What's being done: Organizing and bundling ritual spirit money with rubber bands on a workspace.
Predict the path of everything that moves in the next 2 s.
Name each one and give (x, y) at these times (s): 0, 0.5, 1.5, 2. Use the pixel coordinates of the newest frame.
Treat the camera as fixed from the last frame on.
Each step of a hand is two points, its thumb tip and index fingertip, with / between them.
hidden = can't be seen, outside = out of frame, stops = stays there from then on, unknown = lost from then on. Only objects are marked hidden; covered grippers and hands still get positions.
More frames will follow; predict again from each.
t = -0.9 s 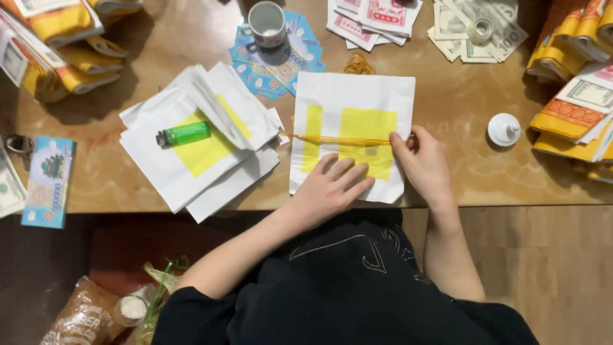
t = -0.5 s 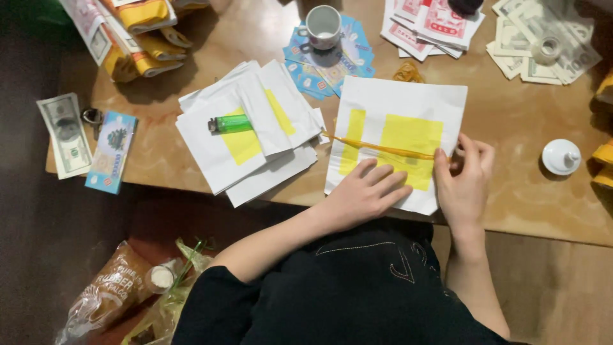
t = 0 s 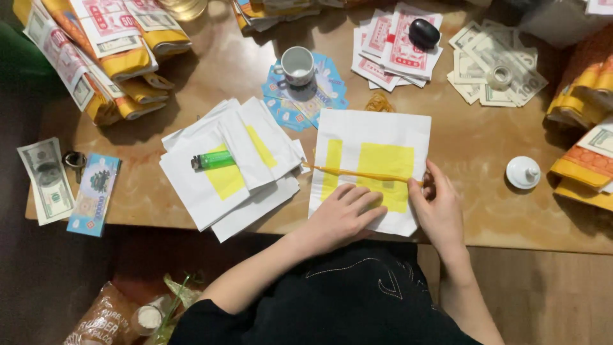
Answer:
white joss paper sheaf with yellow square: (371, 171) (381, 154) (409, 207) (384, 154)
left hand: (368, 229)/(384, 206) (377, 216)/(382, 205) (328, 167)/(348, 163) (354, 144)/(355, 122)
right hand: (413, 180)/(426, 160) (432, 180)/(432, 171) (440, 195)/(450, 188) (411, 158)/(412, 129)

